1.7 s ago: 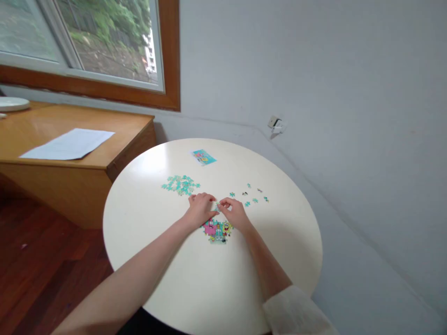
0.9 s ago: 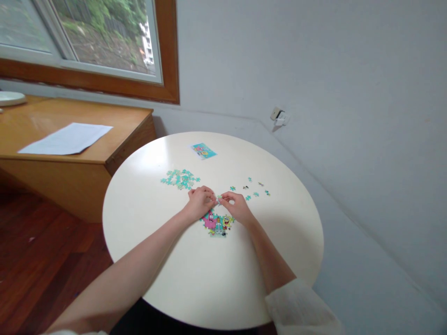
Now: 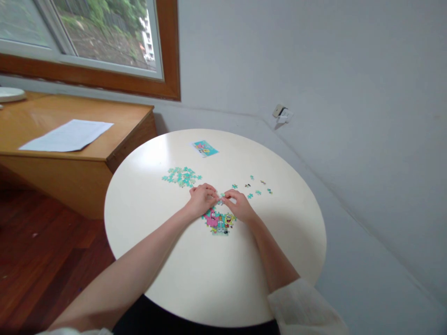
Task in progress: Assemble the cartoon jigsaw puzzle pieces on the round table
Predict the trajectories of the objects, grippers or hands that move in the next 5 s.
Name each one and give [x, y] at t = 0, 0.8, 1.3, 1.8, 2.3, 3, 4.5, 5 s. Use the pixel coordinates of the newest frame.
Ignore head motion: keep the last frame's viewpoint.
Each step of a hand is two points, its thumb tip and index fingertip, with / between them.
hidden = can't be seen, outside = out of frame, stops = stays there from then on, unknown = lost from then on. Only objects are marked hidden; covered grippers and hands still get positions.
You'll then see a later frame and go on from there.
pale green jigsaw piece: [222, 195] [220, 201] stops
left hand: [218, 198]/[218, 201] [215, 195]/[216, 195] [216, 196]/[217, 193] [216, 198]/[216, 193] [218, 206]/[214, 195] stops
right hand: [222, 198]/[225, 203] [219, 205]/[222, 208] stops

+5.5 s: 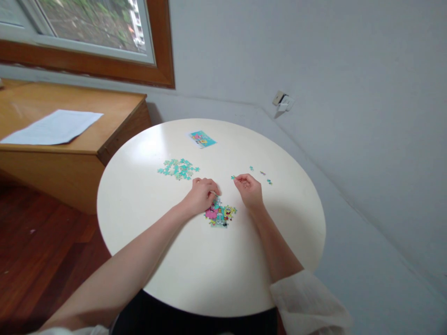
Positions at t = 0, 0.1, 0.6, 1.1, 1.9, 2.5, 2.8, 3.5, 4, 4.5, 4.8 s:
left hand: [210, 193]/[219, 198] [209, 196]/[219, 201] [209, 199]/[219, 206] [233, 210]/[226, 189] [230, 203]/[222, 184] [238, 217]/[233, 195] [243, 227]/[239, 203] [249, 250]/[248, 220] [245, 227]/[244, 211] [214, 186]/[215, 184] [213, 185]/[214, 185]
right hand: [234, 179]/[236, 180] [239, 178]/[241, 179] [253, 176]/[254, 177] [260, 178]/[260, 179] [250, 180]/[249, 180] [252, 177]/[252, 179] [261, 176]/[258, 178] [262, 178]/[260, 184] [256, 177]/[256, 183] [246, 178]/[250, 185] [259, 179]/[261, 182]

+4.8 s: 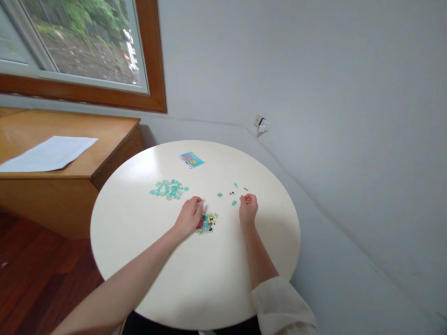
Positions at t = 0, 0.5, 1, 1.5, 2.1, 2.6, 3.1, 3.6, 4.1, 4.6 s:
right hand: [242, 195]/[245, 198] [253, 198]/[255, 198] unknown

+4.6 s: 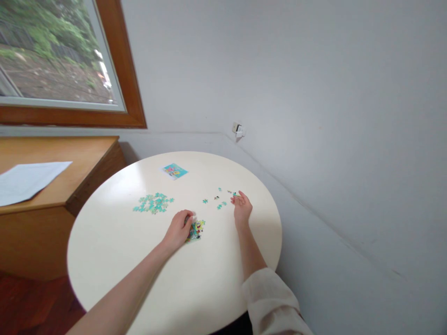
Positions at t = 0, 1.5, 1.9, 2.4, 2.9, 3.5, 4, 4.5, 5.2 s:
teal jigsaw piece with dark marking: [235, 195] [232, 196] [232, 196] [231, 198] [230, 199] [226, 198] [225, 198] [216, 197] [209, 198]
left hand: [191, 218]/[193, 218] [192, 217]/[194, 218] [192, 218]/[194, 219] [191, 221]/[195, 218] [211, 254]/[205, 235] [208, 242]/[203, 225] [224, 249]/[221, 231] [221, 246]/[218, 229] [221, 247]/[218, 228]
right hand: [235, 195]/[237, 193] [233, 195]/[236, 195] [234, 196]/[236, 195] [234, 196]/[234, 196] [232, 196]/[233, 197] [231, 196]/[230, 197] [230, 197]/[230, 197] [221, 198]/[222, 196] [215, 200]/[215, 197]

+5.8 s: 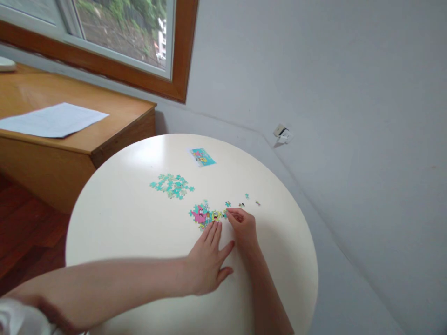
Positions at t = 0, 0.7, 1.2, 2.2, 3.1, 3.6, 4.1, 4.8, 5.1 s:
right hand: [226, 212]/[225, 211] [223, 217]/[221, 216] [222, 217]/[221, 219] [223, 218]/[222, 221] [228, 219]/[221, 221] [232, 212]/[229, 203] [232, 211]/[228, 210] [232, 212]/[232, 210] [232, 213]/[233, 211]

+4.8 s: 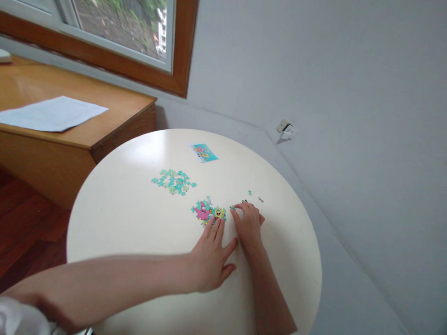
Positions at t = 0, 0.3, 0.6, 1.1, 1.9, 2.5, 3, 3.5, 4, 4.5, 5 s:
teal jigsaw piece: [233, 207] [233, 208] [234, 209] [233, 210] [229, 212] [227, 215] stops
left hand: [237, 268]/[236, 240] [237, 267]/[236, 240] [237, 267]/[237, 239] [237, 267]/[236, 239] [237, 267]/[236, 240] [236, 267]/[235, 239] [237, 267]/[235, 239] [237, 266]/[236, 239] [237, 267]/[236, 239] [237, 262]/[235, 237] [236, 257]/[234, 233]
right hand: [235, 209]/[234, 207] [235, 210]/[236, 208] [235, 210]/[235, 207] [234, 211]/[234, 208] [232, 209]/[227, 211] [230, 212]/[226, 214] [229, 213]/[226, 212] [228, 212]/[229, 209] [230, 211]/[230, 210] [227, 213]/[228, 215] [239, 204]/[237, 209]

